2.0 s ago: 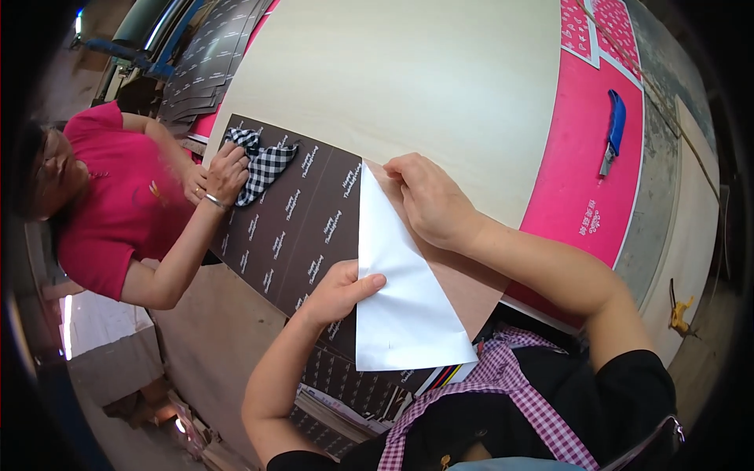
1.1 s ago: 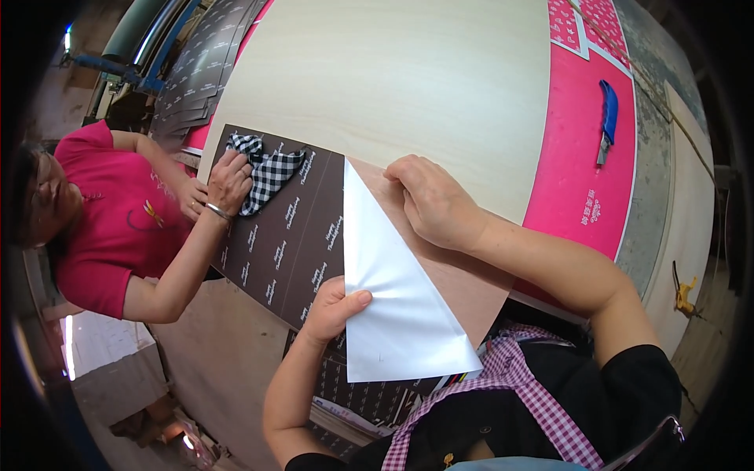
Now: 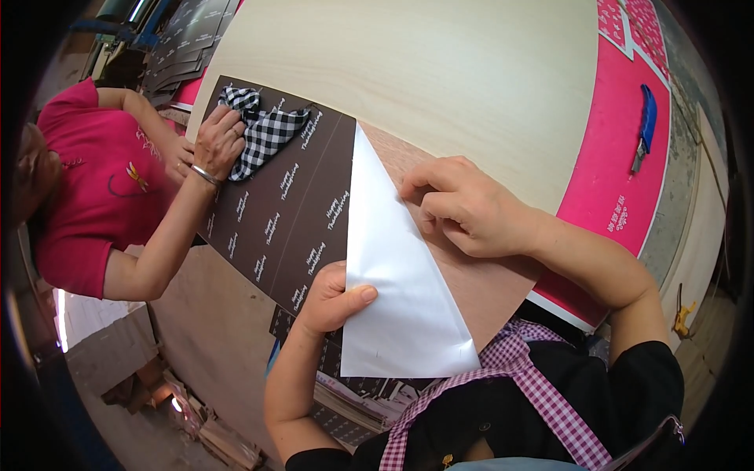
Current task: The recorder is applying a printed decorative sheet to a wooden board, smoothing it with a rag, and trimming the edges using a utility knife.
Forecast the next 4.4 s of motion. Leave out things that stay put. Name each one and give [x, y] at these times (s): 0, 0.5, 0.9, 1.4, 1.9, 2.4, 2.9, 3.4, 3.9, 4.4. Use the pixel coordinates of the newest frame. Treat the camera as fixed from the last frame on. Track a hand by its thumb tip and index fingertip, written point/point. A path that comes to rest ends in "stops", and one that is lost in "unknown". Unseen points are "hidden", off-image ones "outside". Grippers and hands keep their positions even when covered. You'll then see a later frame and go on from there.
brown Happy Thanksgiving printed sheet: [318, 215] [317, 217] [317, 217] [315, 220] [347, 247] [336, 262] [340, 262] [334, 221] [359, 238] [343, 215]
left hand: [372, 290]/[385, 286] [371, 292]/[383, 291] [371, 291]/[384, 288] [382, 295]/[393, 276] [464, 284]/[442, 211] [583, 331]/[572, 264] [481, 356]/[474, 339] [466, 368]/[449, 352] [463, 371]/[449, 360] [461, 372]/[449, 361]
right hand: [444, 220]/[435, 226] [439, 225]/[426, 230] [445, 167]/[462, 166] [442, 145]/[430, 126] [470, 112]/[446, 104] [513, 156]/[492, 154] [539, 237]/[532, 194] [554, 230]/[551, 196] [558, 221]/[551, 187] [554, 221]/[548, 188]

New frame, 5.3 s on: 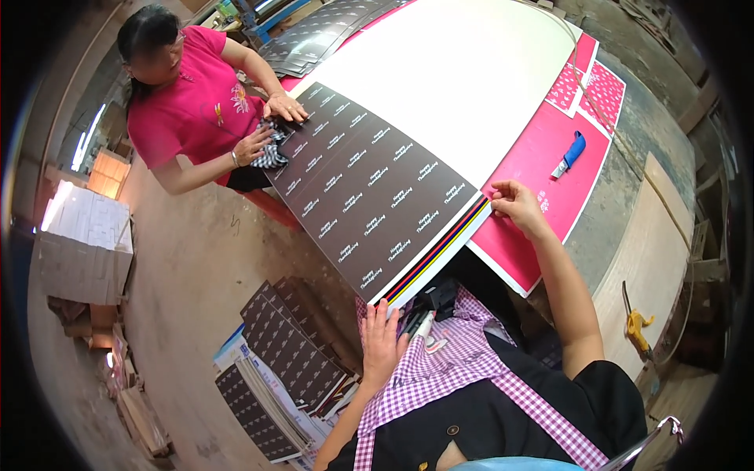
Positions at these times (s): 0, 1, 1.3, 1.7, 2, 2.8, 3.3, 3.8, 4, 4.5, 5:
brown Happy Thanksgiving printed sheet: [368, 192] [369, 191] [364, 192] [372, 198] [371, 199] [370, 201] [370, 205] [371, 208] stops
blue utility knife: [570, 155] [571, 151] [571, 161] [541, 177] [433, 282] [396, 298] [391, 304] [435, 266] [436, 267] [426, 270] [433, 266]
left hand: [405, 336]/[396, 310] [382, 303]/[391, 298] [384, 303]/[394, 298] [385, 305]/[395, 301] [386, 306]/[399, 301] [392, 307]/[411, 310] [399, 313]/[413, 313] [399, 318]/[413, 317] stops
right hand: [493, 202]/[492, 188] [578, 170]/[566, 152] [581, 162]/[571, 147] [552, 184]/[537, 163] [451, 284]/[441, 269] [415, 294]/[412, 283] [412, 294]/[412, 288] [414, 298]/[415, 293] [415, 299]/[414, 294] [406, 308]/[405, 300] [410, 307]/[410, 299]

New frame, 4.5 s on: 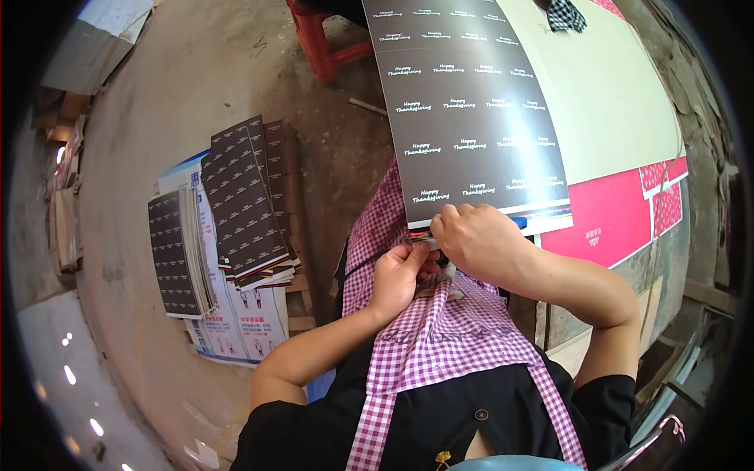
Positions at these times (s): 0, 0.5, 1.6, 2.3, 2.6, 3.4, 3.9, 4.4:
brown Happy Thanksgiving printed sheet: [465, 115] [466, 118] [466, 126] [464, 130] stops
blue utility knife: [518, 223] [524, 223] [524, 225] [527, 229] [512, 235] [525, 240] [521, 243] [535, 234]
left hand: [423, 242]/[433, 251] [426, 244]/[437, 252] [421, 254]/[436, 263] [418, 256]/[433, 264] [418, 255]/[432, 267] [415, 261]/[428, 268] [414, 261]/[425, 269] [410, 269]/[418, 277]
right hand: [453, 240]/[458, 232] [456, 242]/[461, 234] [456, 245]/[460, 240] [462, 250]/[466, 243] [446, 253]/[451, 247] [456, 257]/[460, 250] [452, 261]/[457, 251] [471, 253]/[474, 245]

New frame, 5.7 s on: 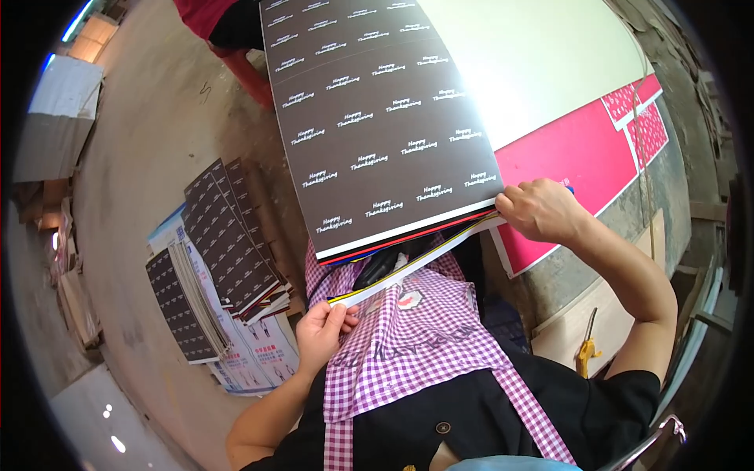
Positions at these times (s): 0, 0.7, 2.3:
blue utility knife: [568, 191] [562, 185] [599, 194]
white paper strip with yellow stripe: [406, 270] [377, 275] [489, 267]
left hand: [340, 306]/[349, 312] [310, 303]/[318, 296] [472, 309]/[480, 300]
right hand: [513, 209]/[516, 206] [560, 193]/[561, 184] [498, 308]/[506, 311]

